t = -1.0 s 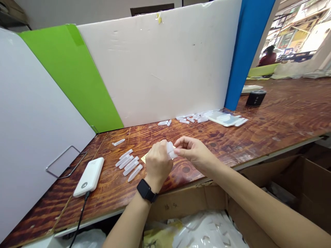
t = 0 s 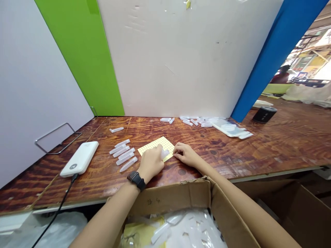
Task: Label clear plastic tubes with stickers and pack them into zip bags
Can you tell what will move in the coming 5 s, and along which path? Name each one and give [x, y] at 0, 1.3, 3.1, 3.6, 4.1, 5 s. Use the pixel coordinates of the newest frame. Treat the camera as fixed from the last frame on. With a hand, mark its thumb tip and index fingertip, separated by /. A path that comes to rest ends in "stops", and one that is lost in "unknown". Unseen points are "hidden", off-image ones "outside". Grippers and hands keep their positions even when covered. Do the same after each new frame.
bunch of clear plastic tubes: [164, 153] [170, 156] hidden hidden [168, 157] [184, 160]
single clear plastic tube: [117, 130] [117, 130] hidden hidden [139, 116] [196, 130]
left hand: [157, 159]/[161, 155] [168, 161]/[165, 154] unknown
right hand: [175, 154]/[173, 156] [174, 154]/[173, 158] [119, 127]/[120, 126] [116, 126]/[116, 125] [145, 119]/[143, 118] [200, 128]/[201, 125]

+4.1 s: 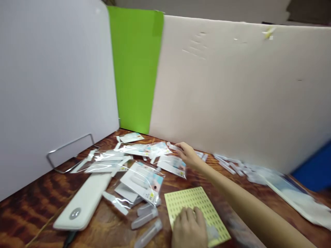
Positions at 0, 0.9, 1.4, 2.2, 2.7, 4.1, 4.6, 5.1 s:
bunch of clear plastic tubes: [212, 234] outside outside [228, 242] hidden hidden hidden hidden
single clear plastic tube: [174, 147] [245, 185] [252, 192] stops
left hand: [189, 217]/[195, 209] outside outside outside/[234, 242] unknown
right hand: [177, 149]/[174, 147] [254, 185]/[253, 179] [235, 215]/[232, 216] [219, 223]/[226, 232] unknown

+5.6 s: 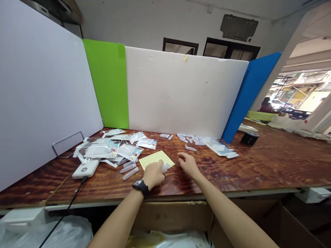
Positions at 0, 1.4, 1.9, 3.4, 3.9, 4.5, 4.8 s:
bunch of clear plastic tubes: [165, 168] [164, 165] [164, 165] [173, 169] [173, 169] [172, 164] [169, 164]
left hand: [162, 172]/[162, 169] [158, 170]/[161, 168] [160, 170]/[161, 167] [173, 171]/[176, 147] [174, 169]/[178, 150] [171, 168]/[176, 155] [162, 170]/[166, 167]
right hand: [176, 154]/[177, 155] [173, 168]/[171, 170] [171, 167]/[173, 169] [181, 158]/[183, 165] [176, 156]/[178, 160] [175, 156]/[172, 157] [179, 170]/[175, 173]

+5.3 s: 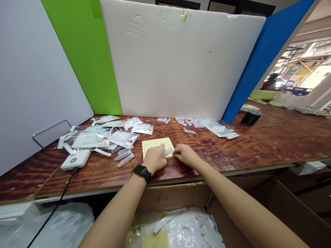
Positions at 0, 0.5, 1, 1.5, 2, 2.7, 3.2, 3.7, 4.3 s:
bunch of clear plastic tubes: [168, 152] [168, 152] [167, 151] [175, 158] [176, 164] [171, 158] [168, 153] [172, 165] [175, 169]
yellow sticker sheet: [158, 147] [158, 148] [158, 147] [163, 152] stops
left hand: [160, 157]/[163, 153] [161, 157]/[164, 153] [160, 157]/[163, 153] [175, 158]/[181, 136] [185, 162]/[184, 132] [175, 153]/[165, 135] [174, 152]/[161, 130] [179, 163]/[181, 133] [173, 192]/[187, 169]
right hand: [176, 154]/[172, 157] [176, 155]/[172, 158] [175, 151]/[176, 154] [183, 140]/[185, 146] [182, 154]/[184, 162] [183, 150]/[184, 160] [179, 149]/[181, 159] [181, 159]/[182, 168] [187, 156]/[190, 165]

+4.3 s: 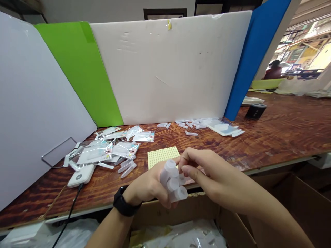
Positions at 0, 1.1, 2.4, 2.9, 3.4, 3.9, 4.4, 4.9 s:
bunch of clear plastic tubes: [173, 181] [175, 186] [170, 161] stops
left hand: [172, 206]/[185, 179] [177, 214]/[181, 201] [163, 165]/[167, 154] [164, 165]/[168, 154] [165, 165]/[168, 157] [166, 165]/[168, 157] [164, 166]/[167, 156] [163, 165]/[168, 152]
right hand: [183, 166]/[186, 177] [179, 173]/[179, 177] [186, 167]/[185, 171] [186, 168]/[183, 170] [185, 169]/[183, 171] [185, 169]/[184, 172] [185, 169]/[184, 172] [187, 159]/[190, 163]

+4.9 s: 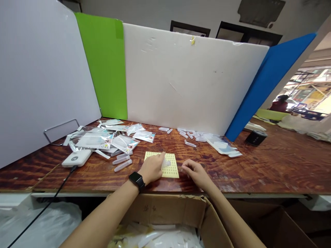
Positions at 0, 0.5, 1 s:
bunch of clear plastic tubes: [166, 163] [167, 164] [169, 176]
left hand: [157, 167]/[165, 155] [178, 175]/[174, 135] [177, 182]/[174, 138]
right hand: [182, 165]/[185, 170] [181, 155]/[181, 167] [183, 174]/[181, 190]

